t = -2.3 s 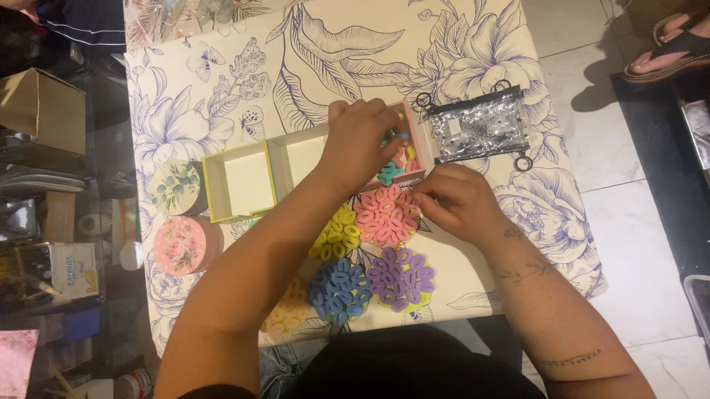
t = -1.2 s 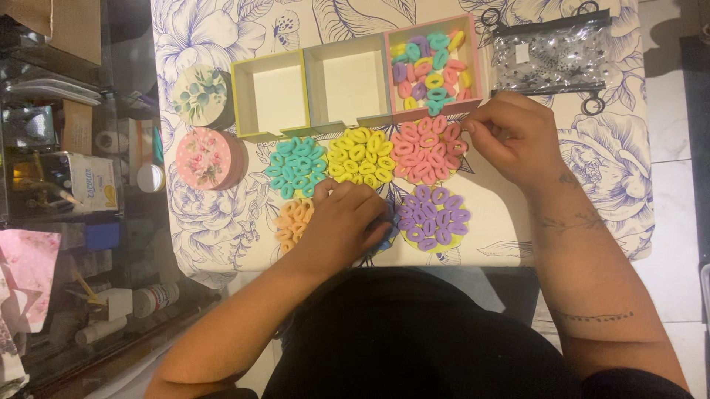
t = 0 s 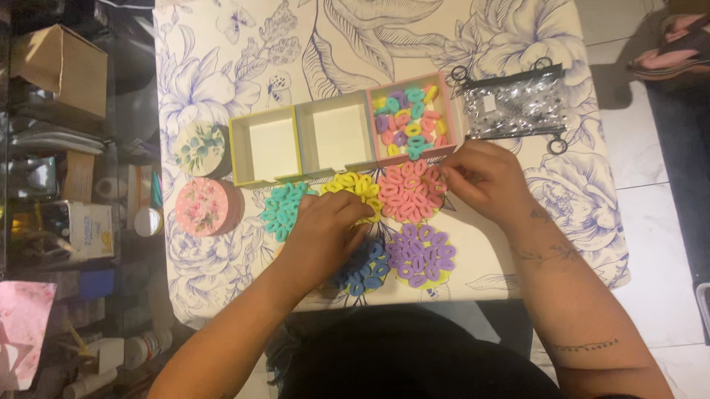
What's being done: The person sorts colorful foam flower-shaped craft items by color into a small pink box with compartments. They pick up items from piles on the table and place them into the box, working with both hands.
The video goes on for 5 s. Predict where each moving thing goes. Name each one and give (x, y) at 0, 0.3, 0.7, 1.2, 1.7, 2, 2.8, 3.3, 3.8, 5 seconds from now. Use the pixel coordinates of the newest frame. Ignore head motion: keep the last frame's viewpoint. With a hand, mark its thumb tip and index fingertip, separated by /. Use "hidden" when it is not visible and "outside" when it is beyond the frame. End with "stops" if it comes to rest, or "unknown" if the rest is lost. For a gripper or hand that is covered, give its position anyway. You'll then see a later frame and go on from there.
yellow fabric loop: (413, 130) (413, 130) (413, 130) (422, 126) (332, 183) (326, 197) (341, 181) hidden hidden hidden
yellow fabric loop: hidden hidden hidden hidden hidden hidden hidden hidden (380, 99) (342, 188)
left hand: (366, 228)/(370, 216) (402, 155)/(404, 148) (412, 138)/(419, 115) (418, 126)/(421, 121) (333, 190)/(326, 180) (323, 215)/(321, 215) (341, 196)/(337, 193) (403, 107)/(401, 103) (394, 100)/(395, 92) (347, 183)/(346, 179)

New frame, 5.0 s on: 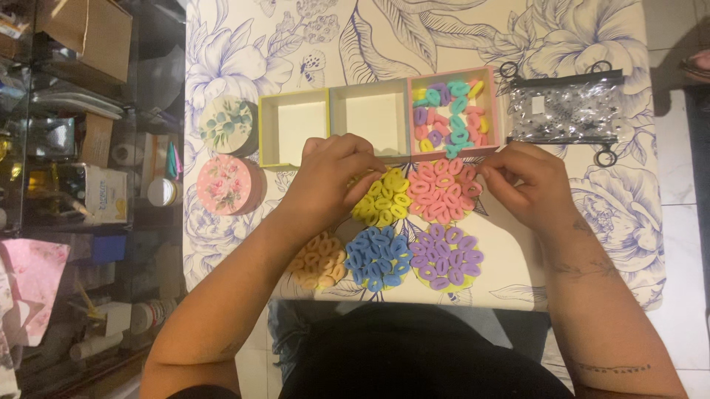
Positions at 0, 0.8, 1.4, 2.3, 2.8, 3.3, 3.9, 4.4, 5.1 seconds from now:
yellow fabric loop: (476, 90) (485, 94) (358, 190) hidden hidden hidden hidden hidden hidden
yellow fabric loop: (484, 124) (484, 124) (484, 124) (484, 124) (483, 123) (481, 108) (378, 186) (378, 184) hidden
left hand: (381, 176)/(379, 172) (479, 90)/(471, 91) (377, 201)/(370, 194) (419, 139)/(420, 135) (485, 138)/(480, 123) (467, 116)/(468, 108) (374, 196)/(373, 191) (382, 193)/(375, 189) (398, 171)/(392, 165)

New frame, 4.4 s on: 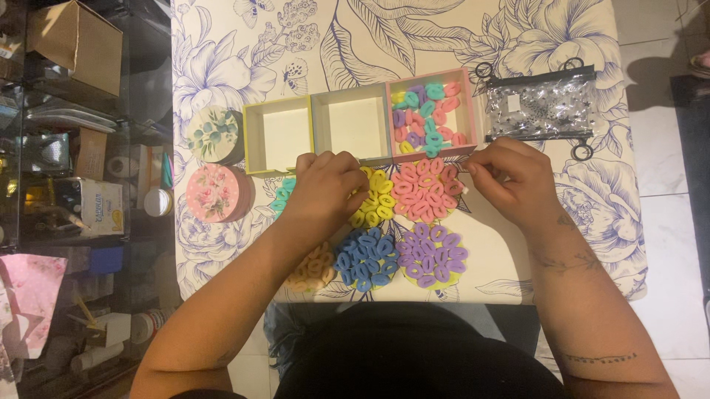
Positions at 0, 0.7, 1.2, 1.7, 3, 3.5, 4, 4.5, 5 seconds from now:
yellow fabric loop: (398, 98) (398, 98) (398, 98) (398, 98) (398, 98) (407, 103) (416, 109) (386, 190) (386, 188)
left hand: (368, 194)/(361, 191) (381, 173)/(374, 167) (407, 133)/(411, 135) (395, 142)/(396, 132) (373, 146)/(377, 131) (399, 104)/(402, 98) (417, 113)/(414, 108) (376, 202)/(387, 183) (382, 207)/(378, 199)

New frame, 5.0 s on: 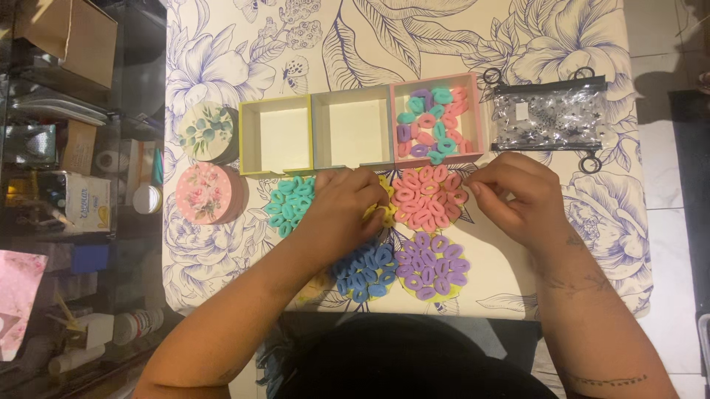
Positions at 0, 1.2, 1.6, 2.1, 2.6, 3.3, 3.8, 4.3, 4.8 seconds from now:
left hand: (381, 216)/(377, 207) (434, 159)/(439, 146) (439, 128)/(441, 127) (435, 131)/(442, 124) (443, 131)/(439, 128) (431, 121)/(426, 112) (404, 139)/(411, 134) (431, 116)/(428, 104) (449, 113)/(446, 101)
right hand: (470, 181)/(467, 184) (480, 182)/(476, 183) (479, 184)/(477, 183) (477, 183)/(473, 182) (477, 182)/(475, 184) (475, 176)/(475, 181) (497, 228)/(493, 231) (485, 241)/(485, 245) (493, 240)/(489, 245)

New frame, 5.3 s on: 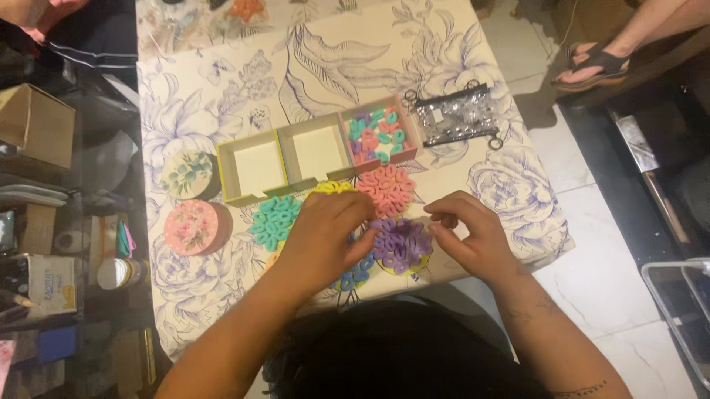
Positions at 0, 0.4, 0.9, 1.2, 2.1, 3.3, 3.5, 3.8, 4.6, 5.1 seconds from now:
purple fabric loop: (367, 225) (370, 290) (398, 233) (396, 235) hidden hidden hidden hidden hidden hidden
purple fabric loop: hidden (357, 120) (357, 120) (357, 120) (357, 120) (376, 150) (380, 157) (416, 223) (414, 226) (406, 227)
left hand: (375, 230)/(374, 220) (369, 299)/(371, 290) (322, 279)/(318, 268) (317, 293)/(316, 283) (339, 235)/(342, 229) (315, 242)/(321, 233) (314, 243)/(318, 233) (326, 237)/(327, 220) (398, 238)/(385, 225) (385, 235)/(378, 222)
right hand: (430, 225)/(427, 212) (380, 302)/(373, 292) (398, 237)/(397, 231) (396, 241)/(394, 233) (384, 148)/(389, 144) (358, 142)/(361, 146) (380, 160)/(382, 156) (417, 227)/(417, 221) (417, 233)/(418, 227) (402, 232)/(406, 221)

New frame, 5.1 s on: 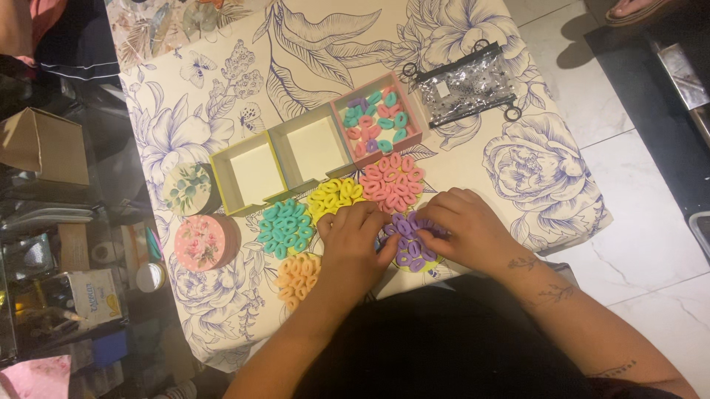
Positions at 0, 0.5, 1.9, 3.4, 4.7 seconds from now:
purple fabric loop: (372, 145) (372, 145) (358, 148) (428, 229) hidden
left hand: (397, 235)/(388, 223) (360, 204)/(362, 202) (363, 228)/(364, 217) (387, 247)/(385, 239) (349, 195)/(352, 194)
right hand: (416, 230)/(419, 217) (395, 145)/(390, 136) (363, 153)/(362, 146) (431, 235)/(429, 228) (378, 105)/(378, 109)

